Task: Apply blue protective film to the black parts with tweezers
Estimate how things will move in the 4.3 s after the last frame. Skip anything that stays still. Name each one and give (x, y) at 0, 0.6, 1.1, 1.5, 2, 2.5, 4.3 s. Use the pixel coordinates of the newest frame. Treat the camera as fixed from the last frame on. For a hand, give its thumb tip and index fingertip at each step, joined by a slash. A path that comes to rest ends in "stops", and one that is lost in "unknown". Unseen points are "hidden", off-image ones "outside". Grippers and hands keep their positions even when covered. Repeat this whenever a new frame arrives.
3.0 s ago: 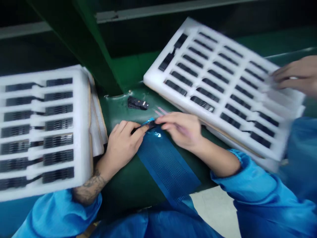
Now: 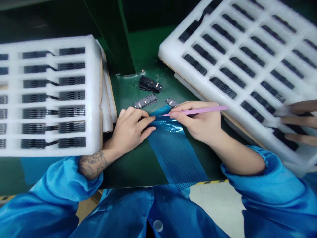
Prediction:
pink tweezers: (196, 111) (187, 116) (194, 104) (192, 105) (192, 106) (200, 100) (176, 128)
small stack of black parts: (146, 101) (153, 105) (154, 112) (154, 112) (155, 111) (158, 112) (149, 106)
left hand: (152, 127)/(154, 119) (145, 114)/(150, 109) (149, 121)/(154, 118) (149, 121)/(153, 118) (149, 120)/(155, 114) (149, 119)/(155, 112) (150, 118)/(154, 109)
right hand: (170, 114)/(170, 113) (165, 124)/(165, 122) (170, 104)/(171, 107) (168, 106)/(170, 107) (168, 107)/(170, 107) (182, 105)/(175, 101) (173, 134)/(173, 129)

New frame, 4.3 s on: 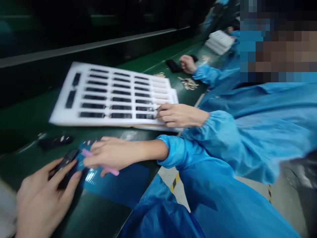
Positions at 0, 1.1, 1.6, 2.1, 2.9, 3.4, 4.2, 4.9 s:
pink tweezers: (101, 162) (101, 161) (96, 158) (98, 154) (98, 153) (101, 141) (98, 150) (97, 150)
blue protective film sheet: (116, 180) (110, 188) (105, 192) (105, 193) (105, 194) (110, 189) (114, 188) (119, 187)
small stack of black parts: (64, 163) (79, 161) (80, 164) (79, 164) (78, 165) (75, 163) stops
left hand: (81, 167)/(79, 157) (90, 173)/(87, 163) (89, 172)/(85, 169) (89, 173)/(85, 170) (87, 173)/(85, 169) (81, 172)/(76, 165) (73, 171)/(78, 168) (74, 171)/(79, 169)
right hand: (100, 169)/(99, 165) (94, 179)/(98, 170) (85, 175)/(81, 168) (85, 169)/(82, 168) (83, 168)/(84, 166) (83, 154)/(88, 152) (81, 164)/(84, 162) (83, 167)/(83, 162)

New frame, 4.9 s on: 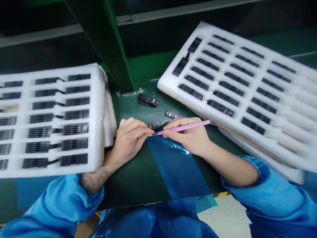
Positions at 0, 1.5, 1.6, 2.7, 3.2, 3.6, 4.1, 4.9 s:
pink tweezers: (182, 128) (192, 118) (191, 119) (187, 119) (195, 123) (174, 132) (184, 121) (180, 130)
blue protective film sheet: (180, 173) (179, 169) (179, 169) (179, 169) (179, 169) (179, 169) (179, 169) (179, 163)
flat black part: hidden hidden hidden hidden hidden (161, 126) (172, 114) (167, 116)
left hand: (150, 131)/(153, 133) (154, 136)/(157, 126) (154, 136)/(156, 126) (154, 136)/(157, 126) (152, 134)/(157, 127) (151, 132)/(153, 128) (150, 131)/(152, 130) (155, 141)/(155, 133)
right hand: (162, 134)/(163, 130) (169, 119)/(170, 120) (168, 119)/(170, 120) (166, 120)/(166, 121) (172, 121)/(169, 118) (167, 131)/(164, 132) (178, 120)/(177, 119) (162, 143)/(161, 133)

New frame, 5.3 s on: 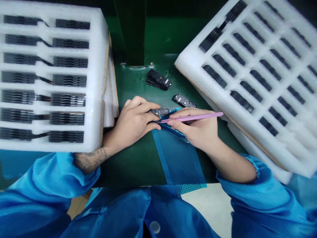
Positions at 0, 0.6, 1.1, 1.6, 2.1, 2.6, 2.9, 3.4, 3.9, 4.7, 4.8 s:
pink tweezers: (191, 118) (190, 117) (190, 117) (190, 117) (195, 114) (209, 107) (206, 108) (201, 108) stops
left hand: (161, 127)/(159, 120) (161, 128)/(159, 120) (160, 127)/(159, 120) (161, 127)/(159, 120) (161, 127)/(159, 119) (159, 120)/(158, 111) (157, 120)/(160, 117) stops
right hand: (166, 123)/(168, 119) (166, 121)/(168, 118) (165, 121)/(167, 119) (165, 121)/(167, 119) (170, 116)/(173, 115) (183, 104)/(185, 106) (181, 106)/(182, 107) (178, 107)/(178, 108) stops

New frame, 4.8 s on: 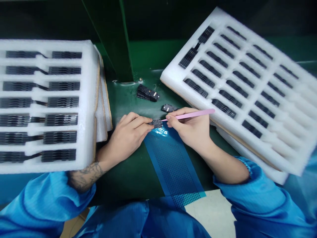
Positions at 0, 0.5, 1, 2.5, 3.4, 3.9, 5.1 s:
pink tweezers: (189, 115) (188, 116) (191, 117) (186, 125) (185, 125) (186, 124) (187, 115)
left hand: (150, 131)/(153, 128) (149, 132)/(157, 122) (149, 130)/(151, 126) (148, 129)/(149, 132) (150, 128)/(149, 131) (150, 128)/(150, 131) (152, 134)/(154, 133)
right hand: (165, 118)/(168, 118) (166, 117)/(168, 118) (169, 116)/(171, 117) (163, 129)/(165, 127) (162, 128)/(165, 127) (162, 127)/(165, 127) (166, 115)/(166, 114)

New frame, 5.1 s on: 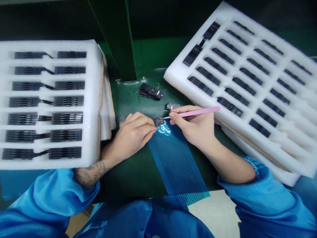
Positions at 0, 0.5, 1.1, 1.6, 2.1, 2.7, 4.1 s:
pink tweezers: (192, 113) (191, 113) (198, 119) (182, 126) (194, 127) (185, 125) (183, 125)
small stack of black parts: (156, 122) (156, 122) (155, 125) (153, 124) (150, 116) (152, 121) (153, 122)
flat black part: hidden hidden hidden (166, 122) (177, 107) stops
left hand: (156, 132)/(157, 131) (156, 132)/(157, 132) (154, 132)/(157, 131) (152, 130)/(157, 126) (150, 127)/(154, 123) (155, 134)/(156, 127) (155, 133)/(155, 128)
right hand: (169, 113)/(170, 112) (168, 114)/(169, 113) (176, 118)/(173, 112) (176, 127)/(174, 127) (180, 131)/(172, 116) (166, 131)/(166, 126) (163, 129)/(162, 127)

